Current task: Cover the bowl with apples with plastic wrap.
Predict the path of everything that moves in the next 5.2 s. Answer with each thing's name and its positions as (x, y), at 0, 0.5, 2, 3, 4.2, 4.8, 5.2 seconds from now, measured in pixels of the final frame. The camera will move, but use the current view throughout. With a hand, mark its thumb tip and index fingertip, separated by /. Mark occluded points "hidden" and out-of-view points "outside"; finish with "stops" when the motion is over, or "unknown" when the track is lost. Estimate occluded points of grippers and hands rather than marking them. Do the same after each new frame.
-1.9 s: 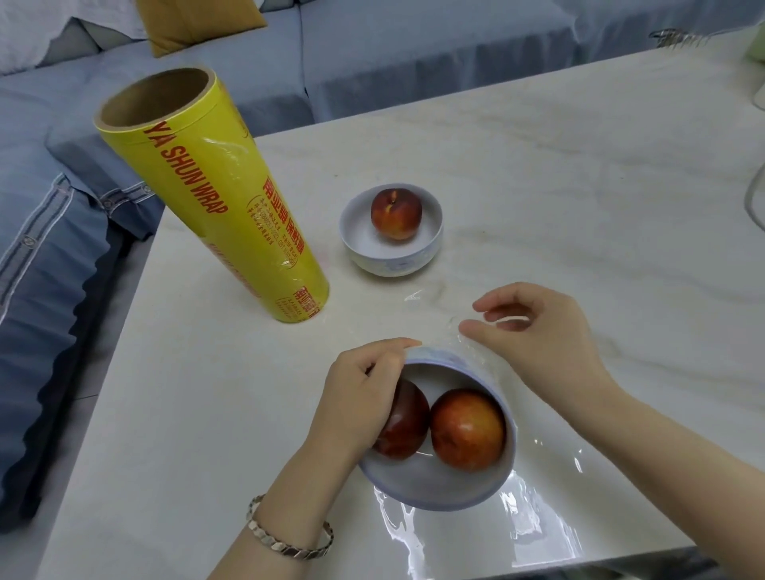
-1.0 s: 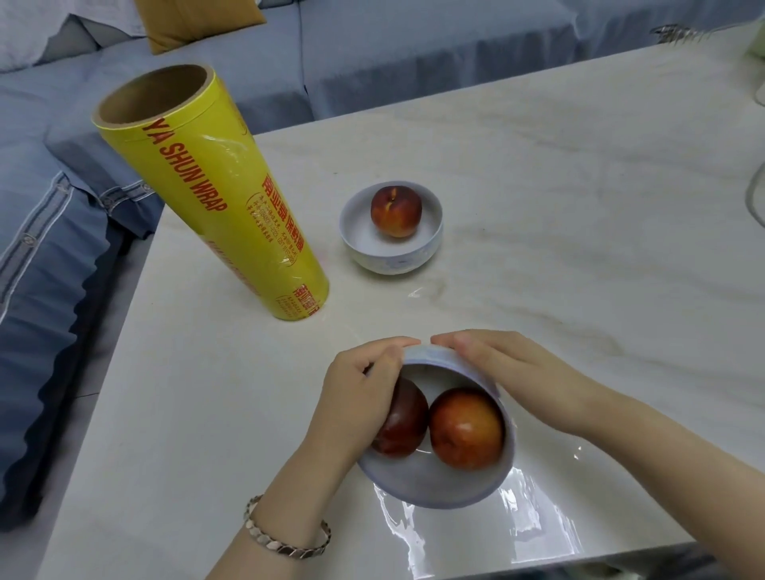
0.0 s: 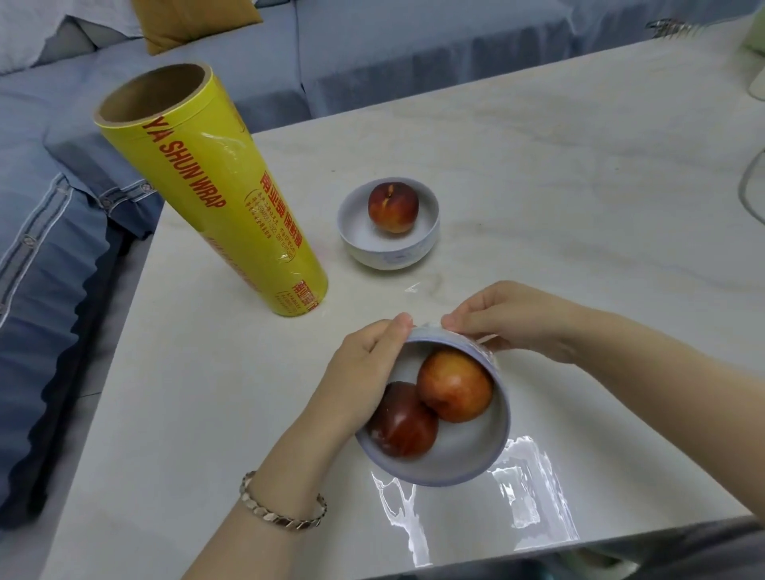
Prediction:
bowl with two apples: (432, 407) (448, 434) (447, 441) (444, 421) (434, 416) (436, 414) (438, 411)
clear plastic wrap sheet: (434, 401) (451, 421) (449, 431) (444, 417) (438, 407) stops
left hand: (402, 308)/(419, 337) (414, 320)/(424, 364) (412, 332)/(420, 370) (381, 324)/(407, 366) (409, 324)/(417, 351) (418, 325)/(418, 357) (414, 318)/(436, 314)
right hand: (431, 320)/(437, 336) (448, 320)/(477, 335) (436, 336)/(464, 342) (466, 348)/(450, 379) (468, 333)/(478, 345) (431, 292)/(449, 316) (421, 315)/(453, 339)

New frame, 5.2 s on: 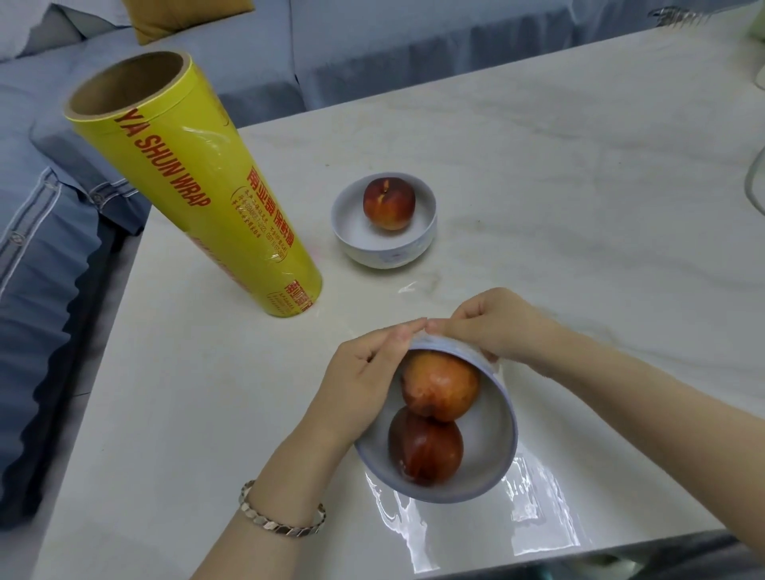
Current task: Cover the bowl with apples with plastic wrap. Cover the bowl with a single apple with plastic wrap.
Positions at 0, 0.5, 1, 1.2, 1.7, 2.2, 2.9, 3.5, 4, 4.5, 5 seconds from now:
bowl with two apples: (435, 419) (436, 419) (439, 423) (442, 427) (444, 426) (421, 435) (415, 390) (476, 375) (481, 380) (499, 338) (508, 221)
clear plastic wrap sheet: (436, 410) (439, 407) (440, 418) (443, 423) (445, 424) (421, 432) (415, 388) (476, 372) (481, 375) (499, 335) (508, 214)
left hand: (410, 321)/(434, 317) (419, 322)/(443, 330) (421, 333)/(450, 330) (429, 336)/(465, 340) (427, 335)/(464, 343) (366, 334)/(409, 353) (336, 321)/(375, 343) (447, 272)/(464, 289) (429, 282)/(443, 327) (403, 270)/(430, 300) (372, 291)/(378, 293)
right hand: (418, 317)/(451, 342) (463, 313)/(457, 325) (422, 329)/(439, 348) (425, 334)/(472, 350) (457, 341)/(430, 342) (499, 323)/(465, 331) (474, 356)/(444, 347) (520, 310)/(513, 350) (522, 318)/(504, 340) (553, 287)/(535, 323) (571, 204)/(541, 233)

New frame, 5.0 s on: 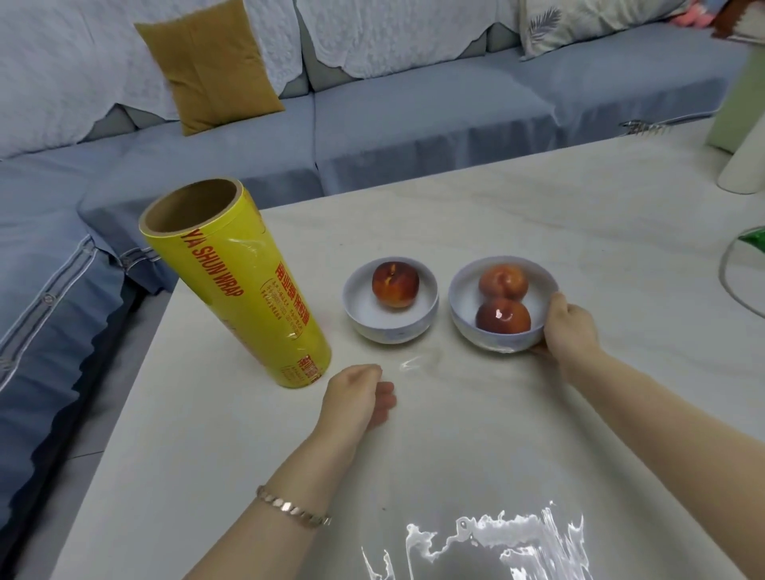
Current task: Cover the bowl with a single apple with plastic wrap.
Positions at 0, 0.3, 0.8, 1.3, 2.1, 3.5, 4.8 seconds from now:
bowl with a single apple: (391, 300) (391, 299) (401, 362) (402, 441) (411, 446) stops
yellow plastic wrap roll: (243, 287) (243, 287) (243, 287) (243, 287) (220, 405) (273, 495) (285, 387)
clear plastic wrap sheet: hidden hidden hidden hidden hidden (380, 380) (343, 359)
left hand: (378, 367)/(383, 368) (372, 321)/(364, 317) (369, 387)/(358, 370) (346, 434)/(327, 421) (246, 378)/(229, 331) (315, 419)/(280, 351) (308, 316)/(241, 280)
right hand: (558, 291)/(534, 315) (563, 297)/(551, 335) (515, 354)/(511, 372) (458, 377)/(456, 392) (267, 361)/(280, 321) (400, 333)/(398, 349) (320, 381)/(350, 350)

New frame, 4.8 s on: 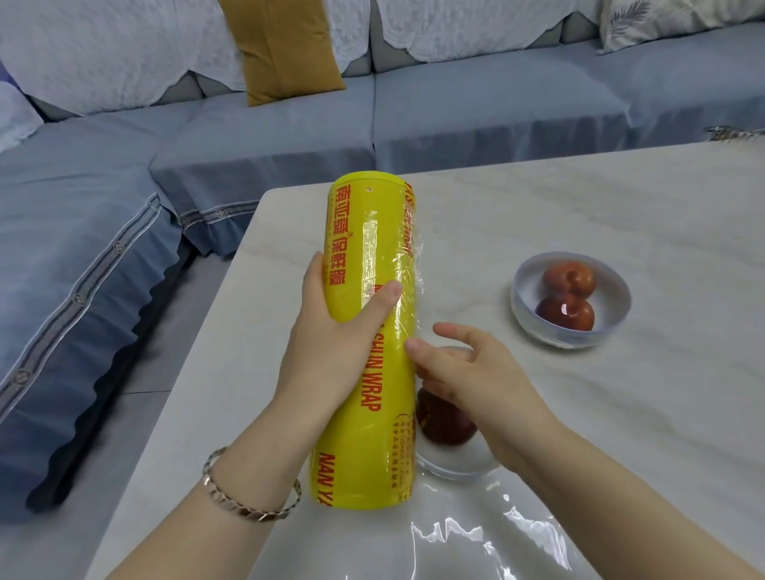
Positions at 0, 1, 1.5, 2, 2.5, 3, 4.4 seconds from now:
yellow plastic wrap roll: (367, 340) (399, 340) (395, 333) (390, 313) (432, 323) (469, 330) (437, 376)
clear plastic wrap sheet: (420, 323) (480, 308) (466, 336) (465, 329) (498, 326) (542, 334) (484, 420)
left hand: (399, 276)/(330, 239) (436, 326)/(386, 270) (425, 311)/(372, 262) (416, 287)/(360, 247) (496, 317)/(407, 266) (503, 321)/(435, 254) (511, 353)/(447, 250)
right hand: (401, 338)/(422, 317) (501, 296)/(496, 312) (466, 350)/(466, 356) (456, 361)/(469, 383) (491, 321)/(493, 359) (557, 317)/(535, 327) (523, 364)/(511, 383)

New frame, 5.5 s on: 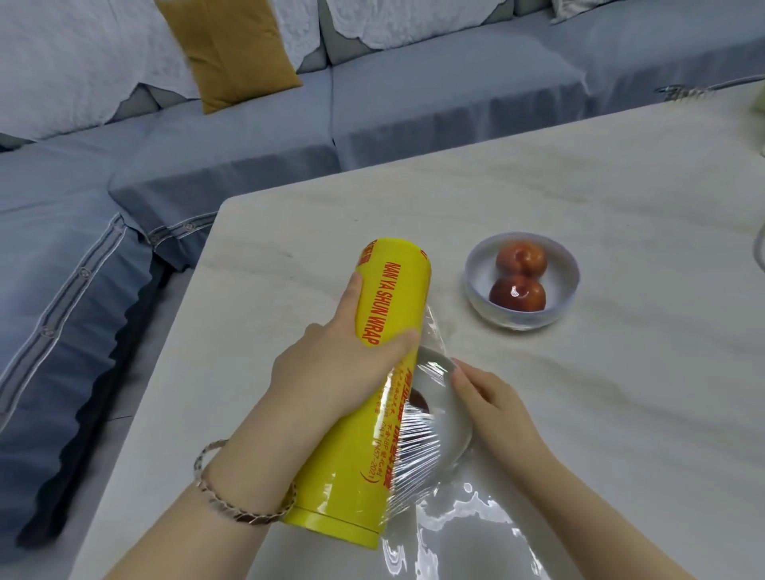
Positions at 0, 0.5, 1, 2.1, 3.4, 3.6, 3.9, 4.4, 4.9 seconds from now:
bowl with a single apple: (418, 416) (412, 416) (403, 402) (434, 384) stops
yellow plastic wrap roll: (362, 390) (341, 397) (292, 415) (310, 436) (308, 433) (309, 431) (309, 431) (307, 434) (305, 438)
clear plastic wrap sheet: (426, 419) (426, 413) (400, 402) (426, 397) (417, 397) stops
left hand: (416, 331)/(360, 264) (381, 337)/(348, 300) (326, 362)/(251, 324) (343, 375)/(284, 332) (327, 344)/(288, 302) (333, 342)/(334, 298) (334, 340)/(339, 299) (330, 340)/(333, 304) (310, 342)/(295, 307)
right hand: (449, 365)/(427, 378) (451, 360)/(429, 372) (447, 351)/(440, 376) (475, 325)/(460, 303) (345, 326)/(335, 326) (363, 327)/(344, 322) (375, 332)/(354, 328) (361, 337)/(353, 293) (325, 383)/(350, 368)

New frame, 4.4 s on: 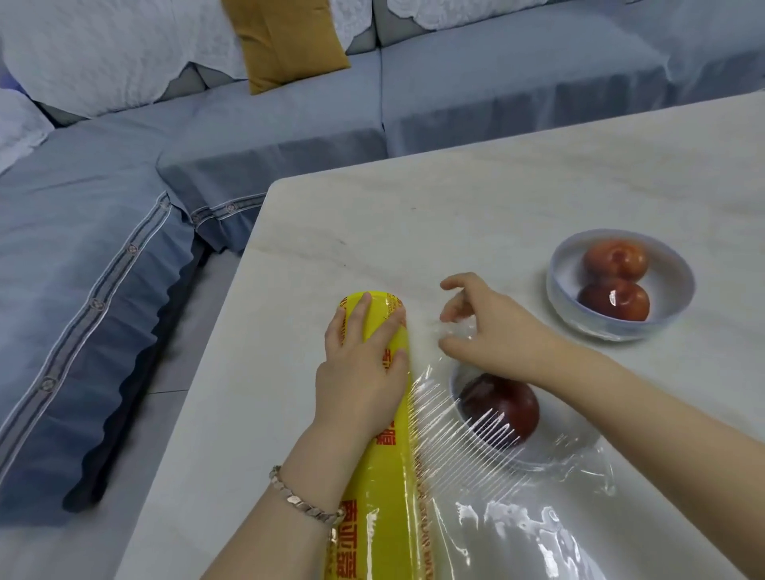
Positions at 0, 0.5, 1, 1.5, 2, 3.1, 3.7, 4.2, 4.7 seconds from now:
clear plastic wrap sheet: (500, 413) (499, 408) (496, 406) (507, 410) (506, 412) (514, 418) (520, 420) (521, 414) (524, 411)
left hand: (402, 337)/(405, 297) (380, 338)/(363, 298) (387, 340)/(371, 297) (403, 340)/(377, 296) (403, 340)/(379, 294) (402, 375)/(348, 317) stops
right hand: (437, 336)/(428, 287) (397, 384)/(420, 369) (398, 399)/(426, 383) (433, 364)/(404, 373) (451, 391)/(426, 411) (433, 431)/(418, 456) (385, 527)/(426, 506) (442, 492)/(463, 494) (439, 544)/(435, 488)

